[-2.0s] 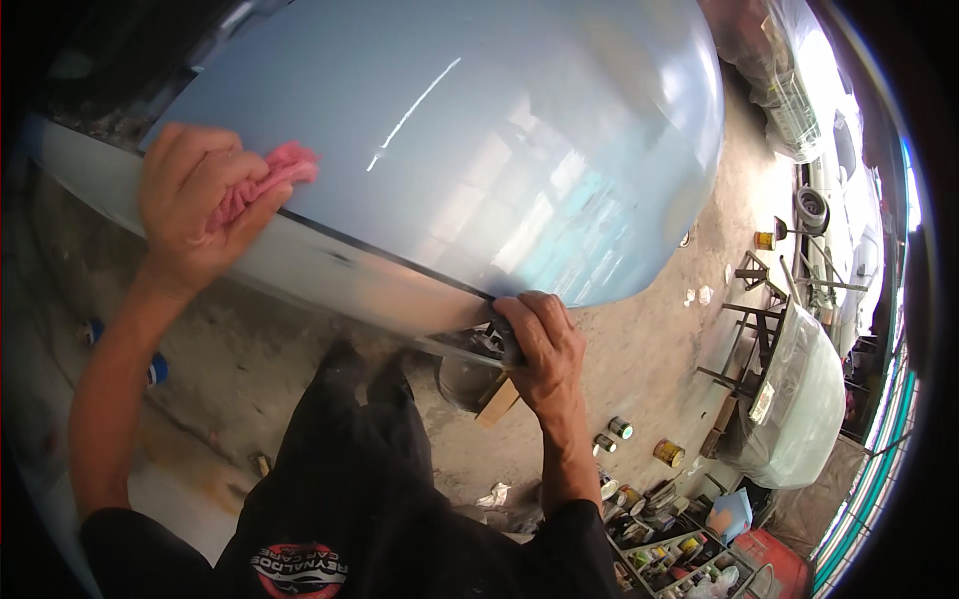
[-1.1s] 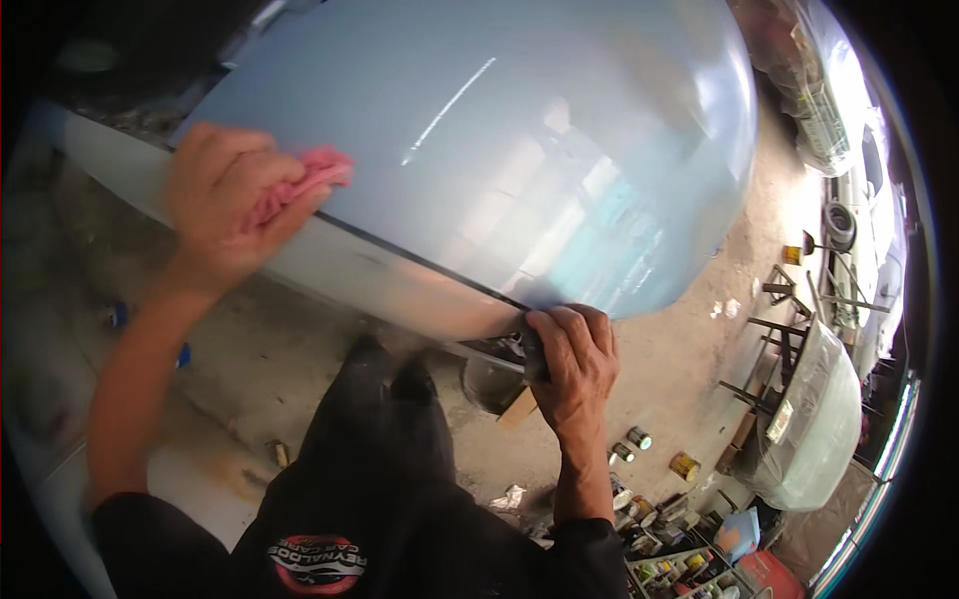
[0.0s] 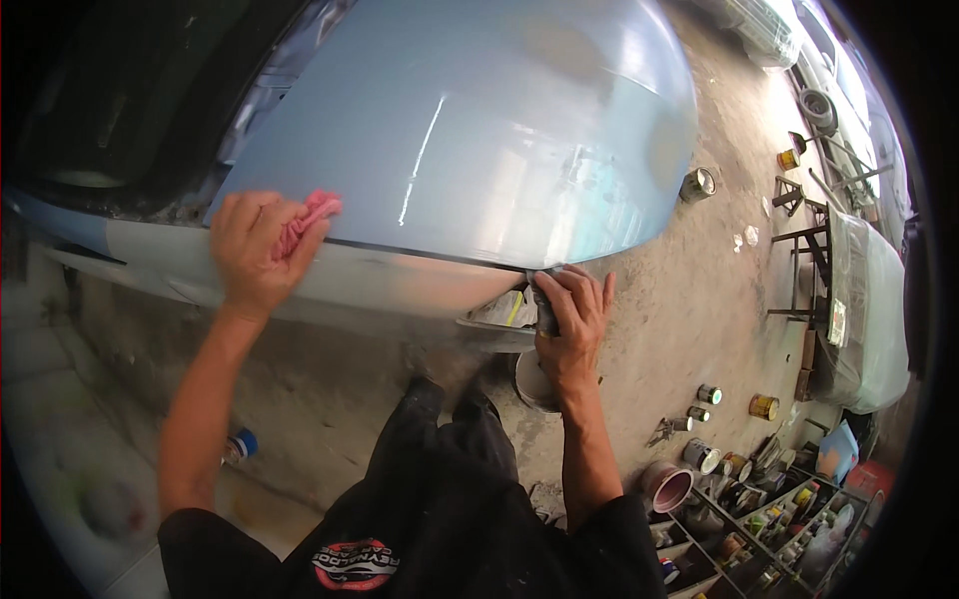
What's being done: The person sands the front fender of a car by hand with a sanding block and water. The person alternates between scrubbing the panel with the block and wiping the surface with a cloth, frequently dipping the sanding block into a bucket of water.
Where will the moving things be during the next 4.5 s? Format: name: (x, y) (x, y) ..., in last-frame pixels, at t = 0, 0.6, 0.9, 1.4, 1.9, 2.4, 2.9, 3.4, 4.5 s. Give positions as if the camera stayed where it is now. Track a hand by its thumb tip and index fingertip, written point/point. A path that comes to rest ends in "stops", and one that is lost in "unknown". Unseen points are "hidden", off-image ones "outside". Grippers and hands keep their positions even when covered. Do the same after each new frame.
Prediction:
pink cloth: (306, 222) (318, 207) (451, 231) (468, 296) (459, 291) (309, 223) (200, 208) hidden hidden
small dark sanding pad: (545, 307) (572, 313) (568, 392) (528, 414) (518, 400) (521, 428) (507, 402) hidden hidden
left hand: (321, 218)/(301, 209) (329, 210)/(322, 198) (448, 261)/(449, 252) (480, 291)/(497, 256) (451, 278)/(450, 248) (308, 210)/(302, 196) (206, 195)/(202, 189) (149, 92)/(151, 82) (198, 38)/(194, 30)
right hand: (545, 307)/(542, 274) (570, 328)/(582, 303) (564, 380)/(567, 374) (540, 406)/(536, 404) (529, 393)/(525, 392) (523, 420)/(526, 421) (514, 389)/(511, 393) (511, 373)/(519, 377) (509, 364)/(504, 368)

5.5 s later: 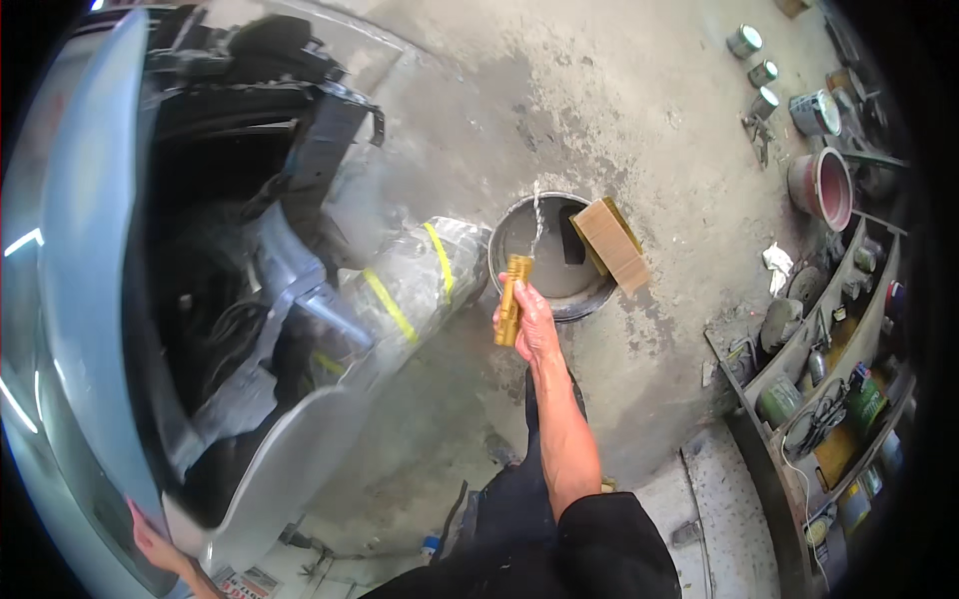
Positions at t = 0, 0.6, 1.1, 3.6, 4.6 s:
pink cloth: (138, 521) (142, 477) (148, 481) hidden hidden
sanding block with yellow sandpaper: (512, 299) (314, 455) (311, 470) hidden hidden
left hand: (136, 519)/(132, 505) (141, 480)/(138, 477) (148, 482)/(144, 478) (111, 514)/(95, 506) (120, 540)/(111, 531)
right hand: (520, 278)/(508, 274) (284, 459)/(319, 429) (269, 466)/(283, 433) (517, 278)/(523, 279) (512, 272)/(517, 265)

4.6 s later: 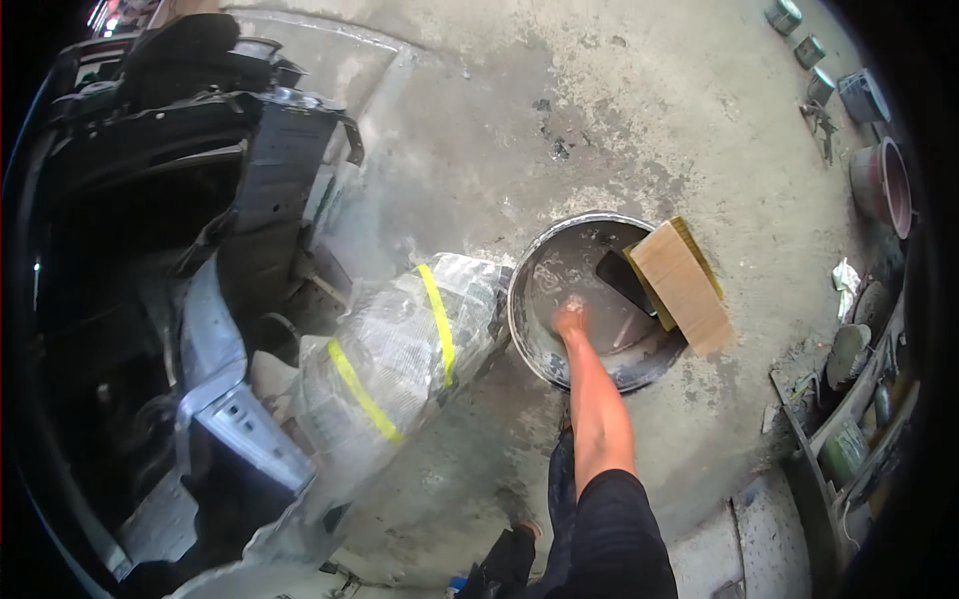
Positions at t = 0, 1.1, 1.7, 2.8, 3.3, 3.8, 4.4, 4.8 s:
pink cloth: hidden hidden (151, 585) (142, 571) stops
sanding block with yellow sandpaper: hidden (142, 588) (90, 550) (175, 573) (176, 598) (183, 576) (188, 591) (174, 578)
left hand: (103, 571)/(97, 559) (135, 590)/(138, 573) (156, 594)/(144, 578) (141, 569)/(135, 569) stops
right hand: (560, 311)/(566, 300) (124, 587)/(123, 570) unknown

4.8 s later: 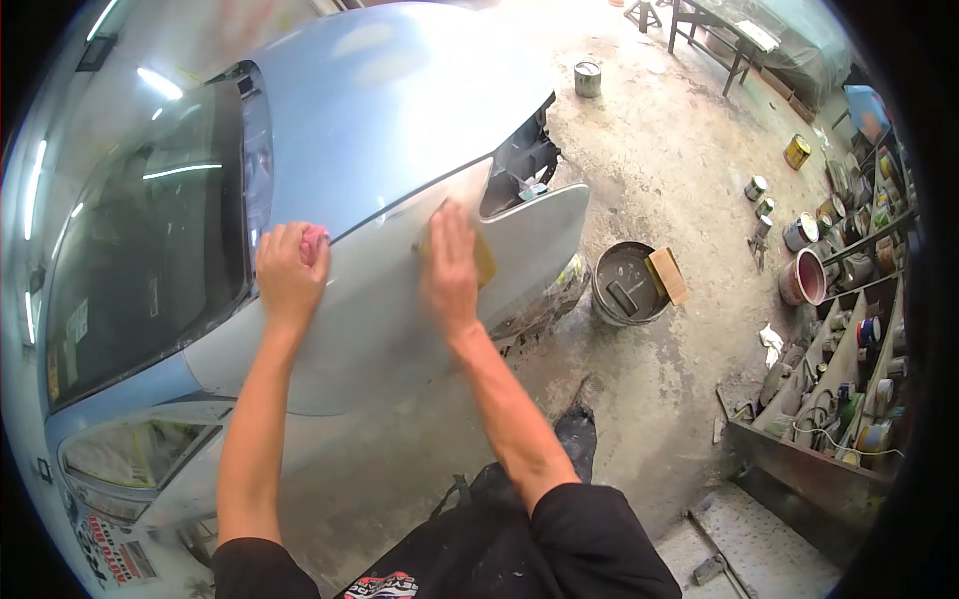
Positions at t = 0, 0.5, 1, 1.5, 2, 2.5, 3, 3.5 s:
pink cloth: (312, 244) (316, 239) (318, 241) (315, 240) (324, 235) stops
sanding block with yellow sandpaper: (494, 218) (508, 197) (417, 282) (469, 252) (481, 243) (394, 260) (496, 206) (535, 175)

